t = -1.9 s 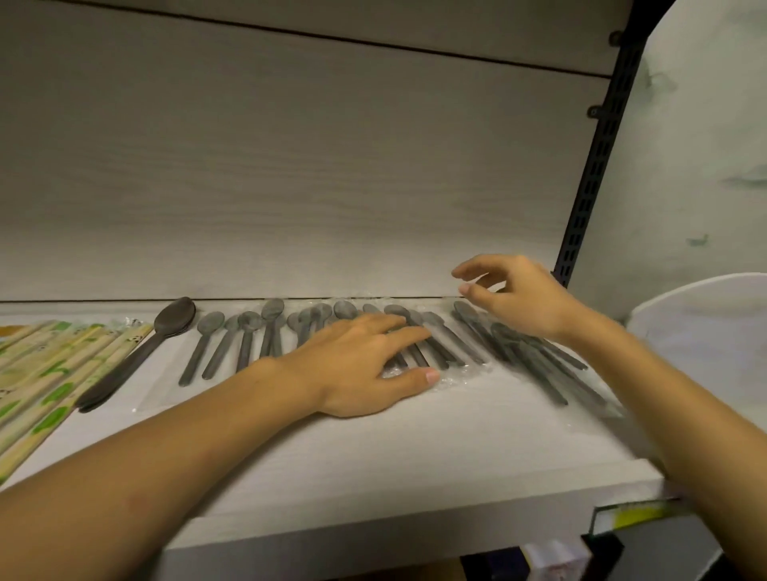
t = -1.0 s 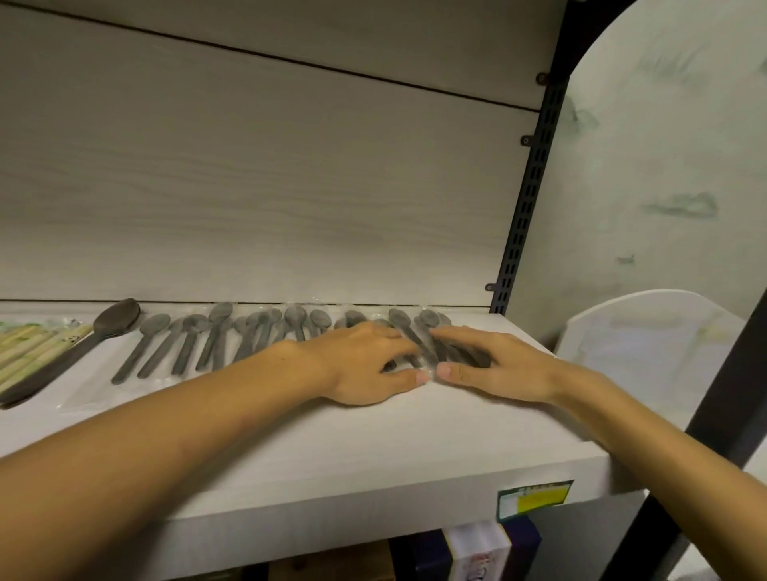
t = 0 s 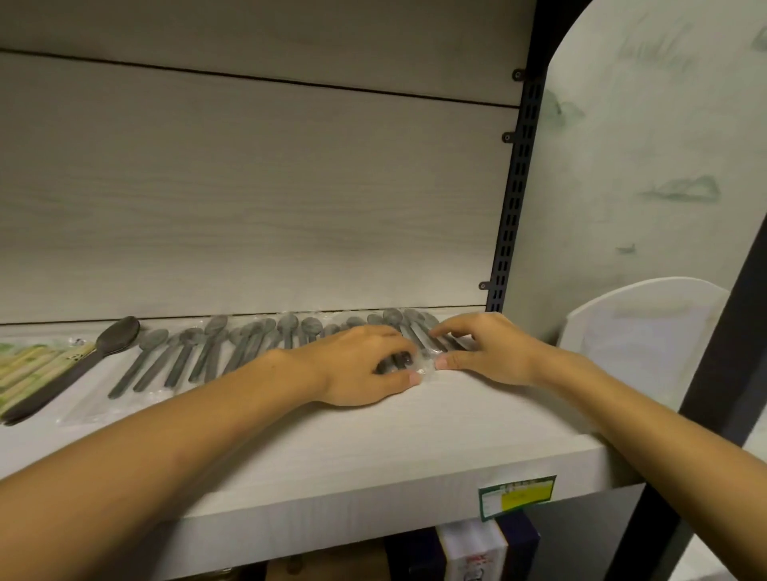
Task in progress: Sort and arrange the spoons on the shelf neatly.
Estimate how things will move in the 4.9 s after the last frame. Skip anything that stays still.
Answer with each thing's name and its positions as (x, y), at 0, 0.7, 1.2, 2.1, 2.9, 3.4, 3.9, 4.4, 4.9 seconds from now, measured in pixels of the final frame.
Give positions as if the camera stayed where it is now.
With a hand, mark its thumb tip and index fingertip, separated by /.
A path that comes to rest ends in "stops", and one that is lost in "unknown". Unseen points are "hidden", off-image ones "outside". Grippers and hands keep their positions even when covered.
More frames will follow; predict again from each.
bunch of wrapped grey spoons: (431, 333) (451, 336) (470, 332) stops
bunch of wrapped grey spoons: (254, 339) (254, 339) (254, 339) (254, 339) (254, 331) (239, 332) (235, 347) stops
left hand: (421, 374)/(419, 354) (438, 370)/(420, 352) (434, 380)/(423, 356) (373, 376)/(370, 347) (318, 373)/(312, 368) (305, 379)/(317, 352) (208, 399)/(212, 370) (205, 386)/(217, 376) (208, 390)/(227, 364)
right hand: (430, 365)/(426, 335) (430, 369)/(424, 332) (438, 372)/(441, 355) (364, 373)/(357, 348) (342, 383)/(334, 351) (321, 375)/(323, 358) (274, 372)/(291, 365) (268, 376)/(258, 344) (230, 364)/(237, 358)

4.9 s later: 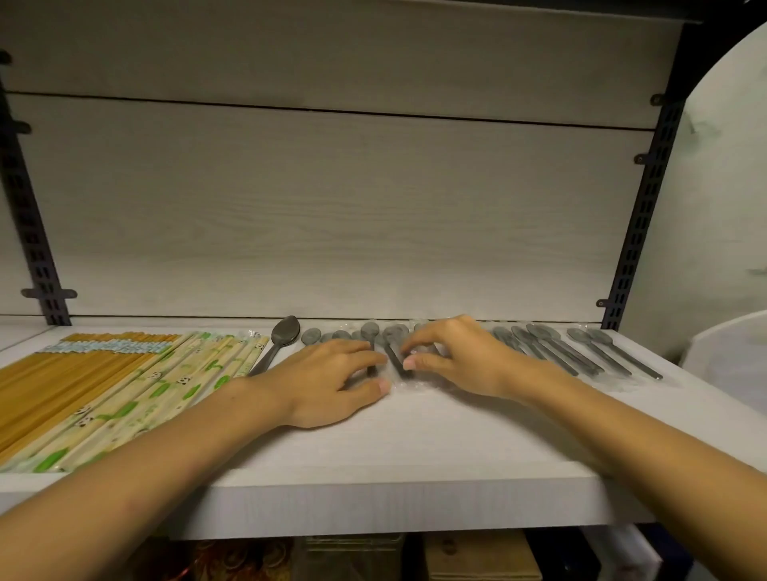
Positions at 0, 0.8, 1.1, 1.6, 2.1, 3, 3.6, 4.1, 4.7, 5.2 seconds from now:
bunch of wrapped grey spoons: (399, 347) (396, 350) (396, 346) (394, 346) (388, 348) stops
left hand: (390, 382)/(390, 362) (387, 389)/(395, 373) (374, 380)/(400, 371) (379, 384)/(385, 373) (355, 381)/(359, 366) (363, 380)/(375, 371) (359, 377)/(362, 355) (361, 377)/(359, 352) (363, 372)/(349, 364) (362, 372)/(351, 369)
right hand: (401, 361)/(399, 357) (388, 380)/(385, 358) (394, 378)/(389, 364) (403, 371)/(395, 360) (388, 387)/(377, 361) (391, 391)/(366, 362) (390, 390)/(373, 356) (440, 381)/(444, 351) (520, 368)/(532, 353) (511, 366)/(515, 356)

